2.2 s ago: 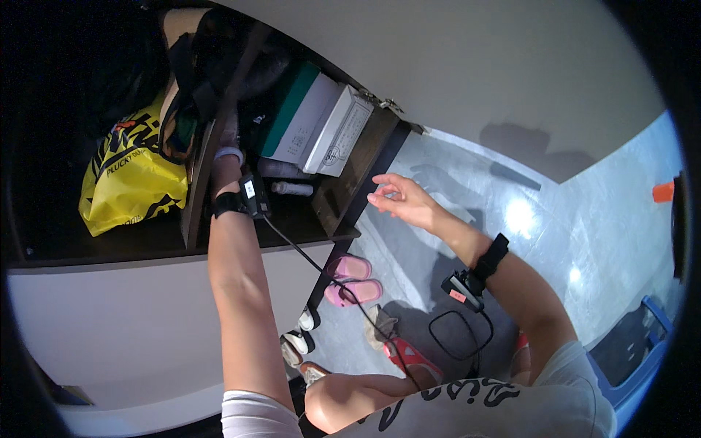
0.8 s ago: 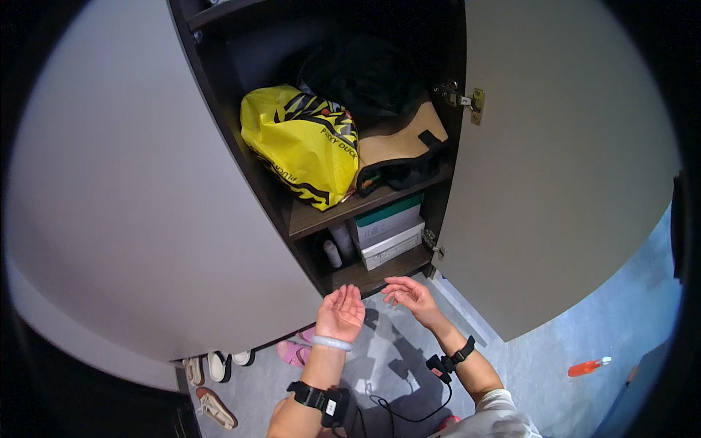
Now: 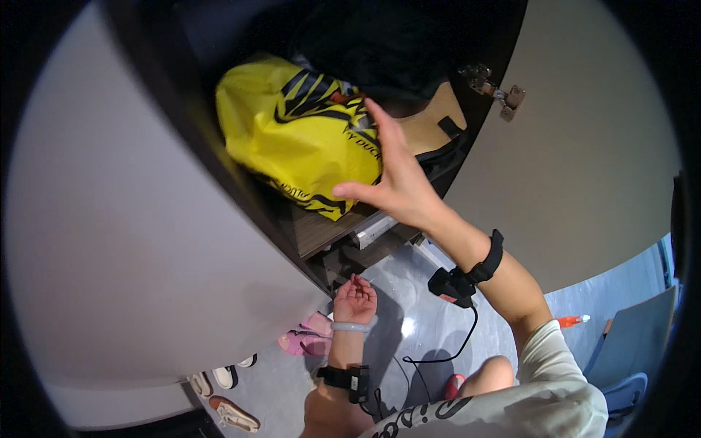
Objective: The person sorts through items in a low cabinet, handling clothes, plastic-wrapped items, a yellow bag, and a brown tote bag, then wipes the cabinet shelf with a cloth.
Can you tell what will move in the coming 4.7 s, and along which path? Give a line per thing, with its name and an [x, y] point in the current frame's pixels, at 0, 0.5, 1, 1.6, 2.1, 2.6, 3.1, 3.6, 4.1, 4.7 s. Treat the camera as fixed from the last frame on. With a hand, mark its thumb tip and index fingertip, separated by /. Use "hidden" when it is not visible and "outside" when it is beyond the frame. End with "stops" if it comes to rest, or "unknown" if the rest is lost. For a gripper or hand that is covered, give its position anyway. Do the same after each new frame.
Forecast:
yellow duck-print tote bag: [298, 131] [298, 131] [298, 131] [298, 131] [298, 131] [298, 131] [298, 131] [298, 131] [381, 200] [383, 226]
left hand: [346, 288]/[351, 284] [288, 229]/[295, 235] [268, 250]/[291, 272] [413, 225]/[424, 254] [566, 150]/[525, 207] [599, 190]/[582, 220] [410, 302]/[416, 308] [332, 240]/[331, 265] [327, 187]/[332, 212] [326, 246]/[326, 252]
right hand: [339, 200]/[369, 113] [335, 270]/[338, 224] [435, 329]/[429, 321] [516, 426]/[513, 420] outside/[531, 435] [540, 434]/[534, 431] [548, 383]/[544, 379] [541, 389]/[537, 385] [516, 417]/[509, 414] [510, 389]/[499, 384]

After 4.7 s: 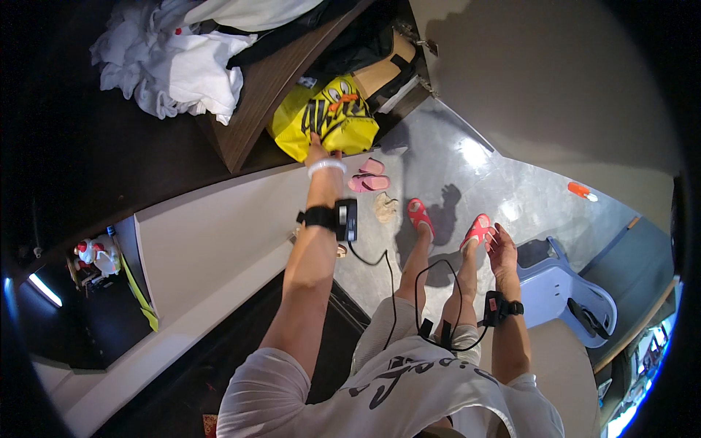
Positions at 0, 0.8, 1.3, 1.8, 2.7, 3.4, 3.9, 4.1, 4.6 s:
yellow duck-print tote bag: [325, 118] [341, 166] [333, 204] [368, 219] [455, 183] [466, 181] [441, 132] [435, 124] [449, 124]
left hand: [308, 136]/[314, 137] [336, 218]/[348, 204] [317, 256]/[330, 250] [335, 260]/[340, 253] [386, 182]/[397, 170] [420, 187]/[422, 186] [399, 129]/[402, 127] [395, 117]/[395, 118] [420, 113]/[419, 117]
right hand: [500, 233]/[495, 226] [409, 185]/[408, 182] [361, 241]/[380, 213] [430, 169]/[408, 176] [487, 192]/[486, 181] [497, 201]/[497, 194] [481, 138]/[478, 132] [475, 125]/[473, 128] [473, 107]/[475, 68]

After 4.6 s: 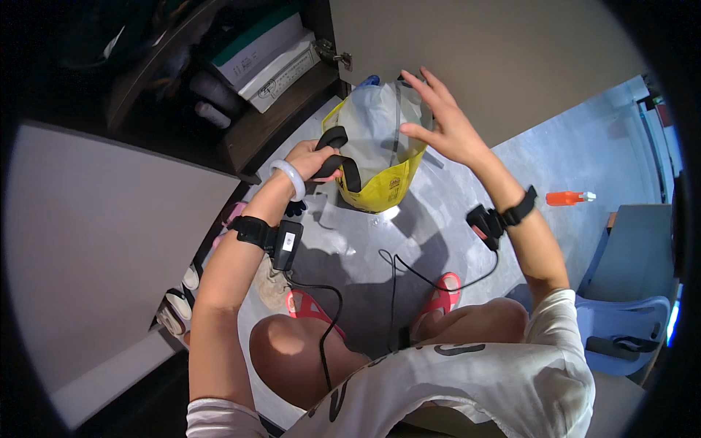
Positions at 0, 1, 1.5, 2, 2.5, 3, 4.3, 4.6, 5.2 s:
yellow duck-print tote bag: [376, 153] [412, 189] [400, 166] [364, 196] [411, 169] [391, 172] [362, 158] [371, 156] [260, 121]
small blue glove: [296, 206] [296, 206] [296, 206] [296, 206] [310, 198] [307, 147] [290, 196] stops
left hand: [336, 153]/[335, 159] [369, 213]/[375, 204] [299, 191]/[297, 182] [326, 214]/[327, 206] [321, 212]/[310, 207] [293, 157]/[295, 151] [298, 240]/[292, 210] [361, 199]/[332, 176] [295, 186]/[227, 150]
right hand: [403, 134]/[406, 91] [394, 212]/[382, 196] [468, 153]/[455, 140] [419, 233]/[435, 157] [463, 182]/[459, 145] [439, 190]/[432, 158] [403, 170]/[401, 159] [409, 180]/[396, 175] [303, 86]/[288, 93]

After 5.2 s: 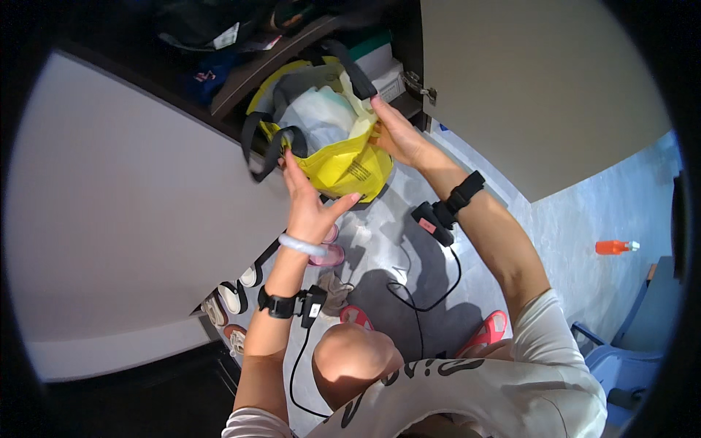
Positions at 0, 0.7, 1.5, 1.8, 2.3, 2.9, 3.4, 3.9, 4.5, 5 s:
yellow duck-print tote bag: [323, 131] [364, 165] [403, 193] [403, 202] [402, 187] [417, 184] [410, 187] [415, 160] outside outside
dark green bag: [208, 24] [208, 24] [179, 26] [202, 37] [208, 36] [225, 20] [193, 16] [225, 22] [218, 23] [223, 16]
left hand: [353, 199]/[288, 156] [312, 195]/[308, 175] [153, 26]/[147, 24] [155, 20]/[146, 18] [194, 16]/[129, 42] outside/[138, 10] [152, 4]/[134, 4] [230, 21]/[201, 12] [284, 30]/[267, 8] [298, 57]/[285, 34]
right hand: [367, 102]/[351, 106] [418, 148]/[408, 148] [445, 185]/[438, 183] [434, 199]/[430, 199] [442, 198]/[436, 194] [453, 193]/[449, 190] [446, 198]/[440, 195] [464, 184]/[455, 178] [537, 69]/[517, 53] outside

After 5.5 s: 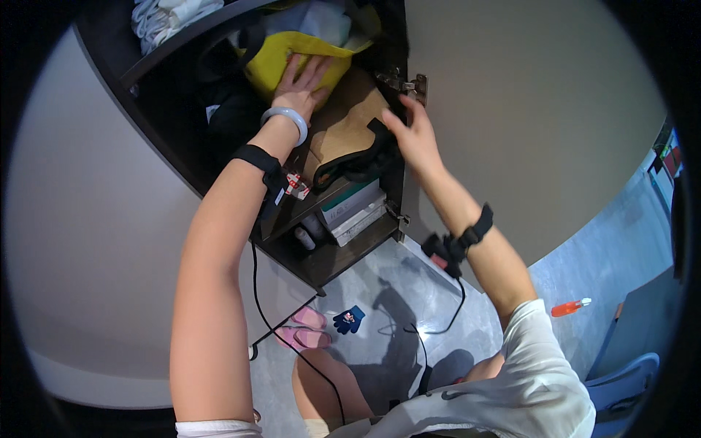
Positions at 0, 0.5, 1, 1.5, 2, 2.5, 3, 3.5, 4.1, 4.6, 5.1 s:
yellow duck-print tote bag: [301, 55] [285, 61] [282, 68] [279, 74] [261, 67] [272, 87] [251, 69] [229, 92] [243, 86] [256, 88] [256, 88]
brown tote bag with black handles: [348, 131] [339, 133] [387, 160] [298, 226] [432, 268] [430, 311] [414, 300] [404, 295] [429, 301] [417, 294] [418, 246]
left hand: [304, 123]/[319, 97] [273, 118]/[309, 86] [230, 80]/[272, 50] [227, 88]/[265, 61] [213, 76]/[252, 50] [269, 113]/[268, 106] [310, 96]/[293, 79] [265, 124]/[259, 104] [282, 112]/[279, 106] [397, 271]/[400, 258] [358, 226]/[368, 204]
right hand: [382, 115]/[401, 100] [345, 130]/[349, 126] [430, 176]/[426, 160] [300, 318]/[278, 297] [487, 301]/[485, 287] [448, 301]/[444, 287] [426, 310]/[427, 302] [420, 303]/[422, 298] [442, 298]/[446, 290] [439, 285]/[440, 266] [434, 300]/[441, 276]

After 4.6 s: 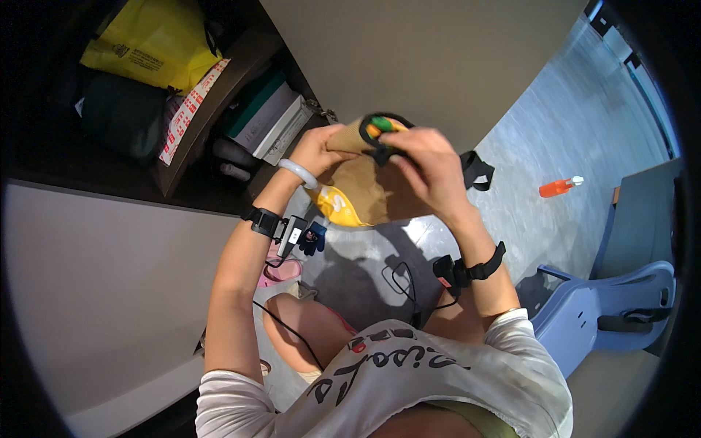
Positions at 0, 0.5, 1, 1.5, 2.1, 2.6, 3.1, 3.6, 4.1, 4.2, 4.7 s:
brown tote bag with black handles: [378, 181] [363, 127] [373, 100] [348, 114] [358, 123] [329, 76] outside [504, 3] outside outside outside
left hand: [351, 160]/[352, 145] [284, 122]/[288, 96] [266, 87]/[270, 62] [277, 81]/[275, 65] [308, 99]/[303, 77] [193, 75]/[198, 53] [144, 107]/[172, 107] [132, 209]/[157, 198] [104, 51]/[94, 91] [76, 66]/[63, 107] [108, 80]/[92, 112]
right hand: [396, 165]/[390, 143] [399, 184]/[404, 156] [459, 125]/[453, 97] [382, 218]/[387, 146] [378, 179]/[383, 162] [409, 169]/[411, 145] [620, 46]/[599, 33] [613, 78]/[603, 80] unknown

